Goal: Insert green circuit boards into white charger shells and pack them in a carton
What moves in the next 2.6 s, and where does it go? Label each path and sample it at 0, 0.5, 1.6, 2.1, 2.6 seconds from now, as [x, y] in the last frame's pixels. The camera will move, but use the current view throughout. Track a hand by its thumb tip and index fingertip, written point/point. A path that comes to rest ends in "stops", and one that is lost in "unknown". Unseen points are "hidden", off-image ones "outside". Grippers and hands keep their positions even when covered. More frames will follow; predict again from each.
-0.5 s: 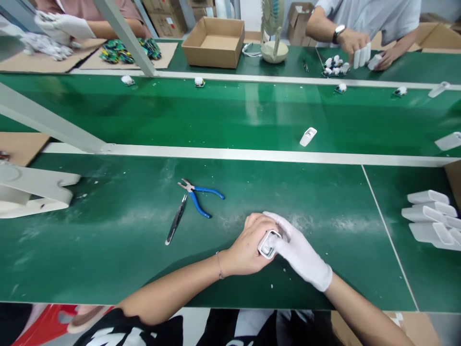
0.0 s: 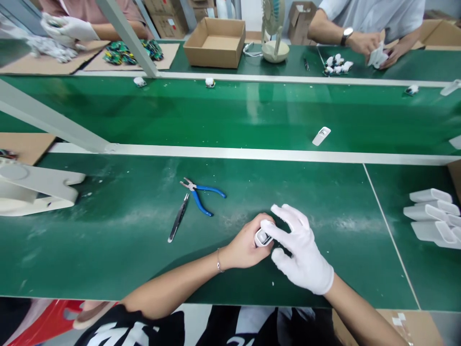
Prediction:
white charger shell: [263, 236] [266, 238] [265, 240] [265, 231] [254, 202]
left hand: [272, 243]/[273, 230] [269, 247]/[276, 233] [268, 249]/[275, 238] [275, 251]/[276, 227] [245, 186]/[263, 189]
right hand: [274, 249]/[263, 228] [289, 226]/[280, 203] [284, 252]/[268, 242] [344, 221]/[307, 211] [335, 213]/[306, 209]

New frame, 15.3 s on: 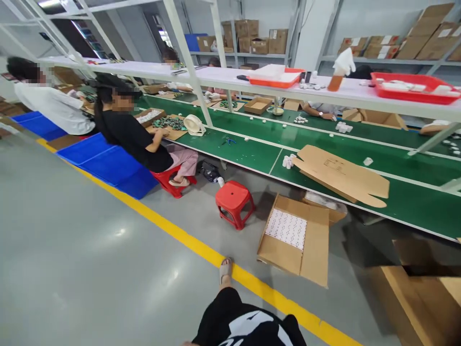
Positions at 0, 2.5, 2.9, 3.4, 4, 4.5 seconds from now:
cardboard carton packed with white shells: [294, 235] [287, 216] [290, 216] [286, 221] [282, 216] [288, 225]
cardboard box with clear plastic bags: [324, 204] [313, 199] [308, 197] [292, 191] stops

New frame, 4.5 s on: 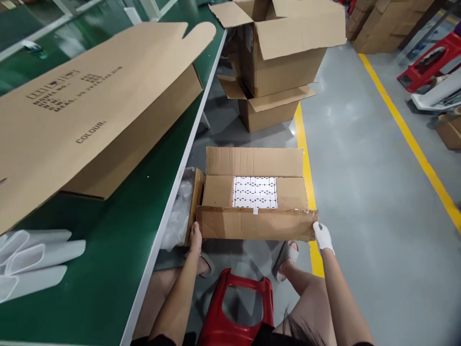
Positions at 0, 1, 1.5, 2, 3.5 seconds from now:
cardboard carton packed with white shells: [255, 197] [265, 196] [270, 197] [268, 203] [267, 205]
cardboard box with clear plastic bags: [183, 209] [183, 209] [182, 203] [188, 214] [177, 220]
right hand: [320, 215]/[324, 215] [308, 173]/[307, 180] unknown

